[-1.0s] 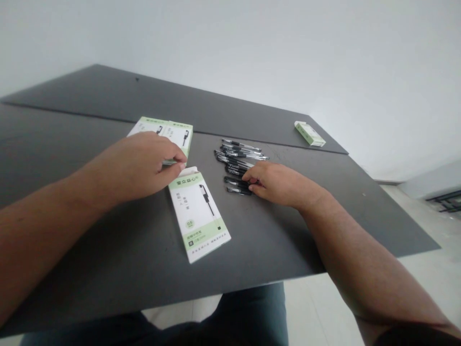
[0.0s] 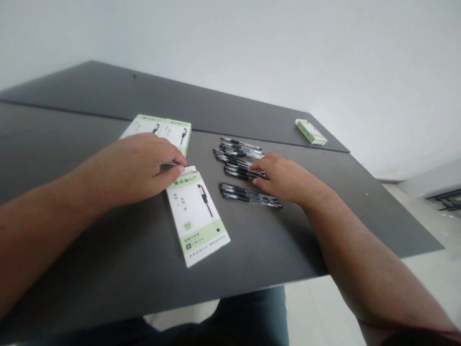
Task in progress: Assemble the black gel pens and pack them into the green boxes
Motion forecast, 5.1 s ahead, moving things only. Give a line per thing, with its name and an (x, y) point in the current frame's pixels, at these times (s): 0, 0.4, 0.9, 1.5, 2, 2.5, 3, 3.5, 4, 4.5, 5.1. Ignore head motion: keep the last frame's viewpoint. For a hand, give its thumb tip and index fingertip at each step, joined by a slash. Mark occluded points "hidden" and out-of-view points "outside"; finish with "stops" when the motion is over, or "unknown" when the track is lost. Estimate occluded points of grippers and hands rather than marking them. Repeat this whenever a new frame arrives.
green and white pen box: (197, 216) (197, 216) (197, 216) (197, 216) (197, 216) (197, 216) (200, 216) (207, 222) (200, 186) (211, 177) (222, 176)
bunch of black gel pens: (249, 189) (247, 189) (244, 189) (241, 187) (238, 181) (237, 180) (249, 163) (247, 165) (267, 162) (264, 164) (276, 158)
left hand: (182, 165)/(183, 166) (183, 167)/(182, 167) (184, 168)/(183, 167) (185, 168)/(184, 169) (185, 170)/(186, 172) (183, 173)/(180, 176) (177, 173)/(175, 173) (175, 179)/(181, 184) (163, 155)/(181, 143) (174, 156)/(202, 148) (204, 145)/(227, 134)
right hand: (255, 180)/(250, 171) (253, 185)/(246, 178) (250, 201)/(237, 174) (253, 201)/(235, 177) (250, 194)/(237, 177) (250, 190)/(239, 180) (253, 180)/(247, 167) (237, 180)/(244, 177) (229, 185)/(239, 165) (234, 181)/(241, 168) (254, 169)/(248, 146)

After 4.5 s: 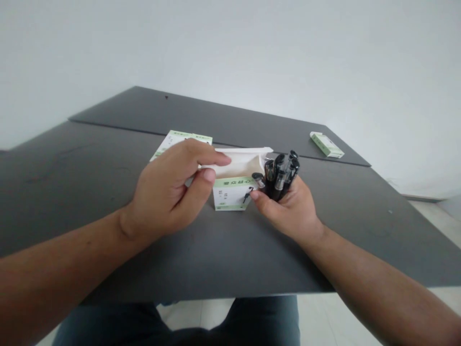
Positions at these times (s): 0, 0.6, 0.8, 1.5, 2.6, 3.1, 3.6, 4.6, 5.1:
green and white pen box: (235, 187) (245, 187) (246, 184) (243, 181) (237, 184) (237, 184) (236, 183) (239, 185) (244, 182)
bunch of black gel pens: (278, 176) (295, 169) (334, 173) (325, 170) (317, 58) (306, 73) (309, 72) (296, 126) (254, 163)
left hand: (210, 170)/(230, 164) (231, 161)/(249, 151) (228, 158)/(252, 157) (229, 158)/(243, 149) (236, 157)/(249, 150) (236, 158)/(249, 152) (237, 158)/(250, 152) (237, 159)/(252, 153) (236, 159)/(247, 149)
right hand: (252, 191)/(258, 179) (271, 182)/(267, 162) (277, 177)/(282, 170) (282, 172)/(289, 173) (260, 90)/(253, 118) (265, 85)/(263, 111) (263, 98)/(261, 111) (255, 159)/(252, 156) (277, 177)/(285, 117)

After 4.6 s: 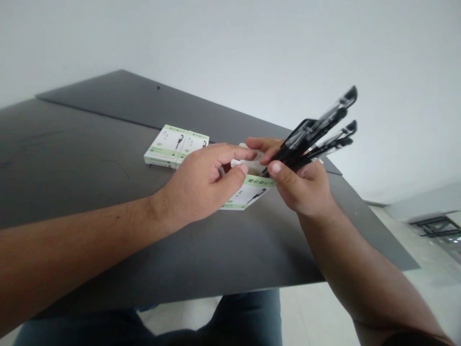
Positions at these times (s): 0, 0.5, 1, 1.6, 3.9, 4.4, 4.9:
green and white pen box: (245, 188) (249, 186) (244, 182) (218, 179) hidden hidden (221, 183)
bunch of black gel pens: (306, 141) (259, 169) (243, 162) (212, 155) hidden hidden (213, 165)
bunch of black gel pens: hidden hidden (270, 180) (246, 170) (247, 184) (243, 183) (243, 182)
left hand: (245, 164)/(257, 158) (244, 164)/(252, 154) (237, 174)/(239, 149) (210, 164)/(206, 139) unknown
right hand: (268, 166)/(261, 162) (286, 184)/(291, 130) (302, 157)/(285, 135) (255, 182)/(252, 175) (255, 198)/(253, 172) (249, 195)/(244, 173) (253, 192)/(246, 179)

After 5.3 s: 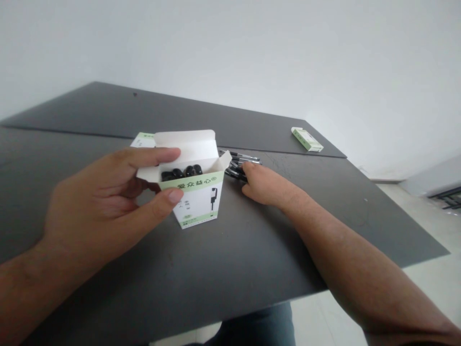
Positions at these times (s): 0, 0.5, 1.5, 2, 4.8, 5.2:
green and white pen box: (194, 192) (199, 193) (200, 204) (198, 204) (199, 199) (201, 198)
bunch of black gel pens: (181, 173) (189, 175) (194, 182) (193, 182) (194, 177) (194, 178)
bunch of black gel pens: (236, 171) (286, 123) hidden hidden (213, 158) (216, 159)
left hand: (176, 189)/(173, 154) (178, 187)/(185, 157) (189, 198)/(199, 166) (189, 198)/(201, 166) (189, 198)/(197, 163) (186, 198)/(197, 164)
right hand: (248, 185)/(242, 177) (262, 132)/(266, 137) unknown

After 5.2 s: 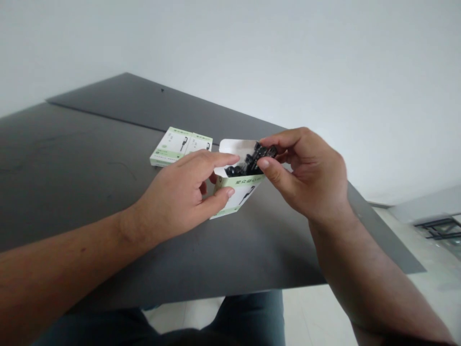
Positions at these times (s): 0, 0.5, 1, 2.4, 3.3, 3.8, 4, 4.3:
green and white pen box: (238, 188) (237, 189) (236, 189) (237, 189) (240, 189) (242, 194) (246, 197) (246, 197)
bunch of black gel pens: (259, 159) (258, 160) hidden (245, 173) (252, 172) hidden hidden hidden
left hand: (226, 187)/(237, 161) (228, 189)/(239, 162) (227, 190)/(240, 162) (227, 193)/(244, 163) (222, 187)/(242, 169) (230, 188)/(237, 172) (232, 195)/(251, 179) (231, 193)/(252, 186)
right hand: (257, 163)/(256, 146) (246, 169)/(249, 151) unknown

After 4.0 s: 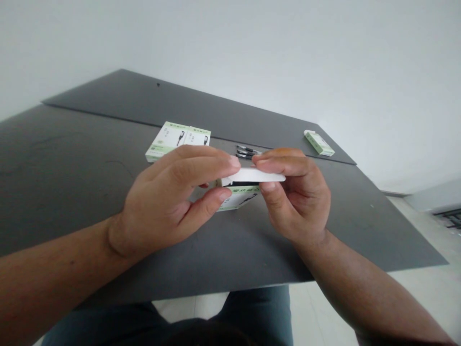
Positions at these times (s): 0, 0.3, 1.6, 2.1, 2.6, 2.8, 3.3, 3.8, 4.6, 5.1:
green and white pen box: (239, 191) (239, 192) (244, 194) (240, 192) (228, 178) (236, 159) (228, 157) (219, 152) stops
left hand: (225, 190)/(242, 171) (223, 187)/(244, 178) (236, 175)/(241, 174) (229, 185)/(242, 183) (215, 168)/(216, 147) (192, 140)/(185, 115) (178, 137)/(179, 118) (189, 169)/(187, 137) (184, 166)/(187, 144) (185, 142)/(177, 115)
right hand: (259, 185)/(258, 170) (256, 193)/(254, 168) (253, 179)/(251, 170) (252, 186)/(245, 174) (229, 200)/(229, 175) (242, 172)/(244, 168) (240, 157)/(240, 145) (217, 165)/(222, 149) (215, 170)/(219, 149) (296, 144)/(306, 130)

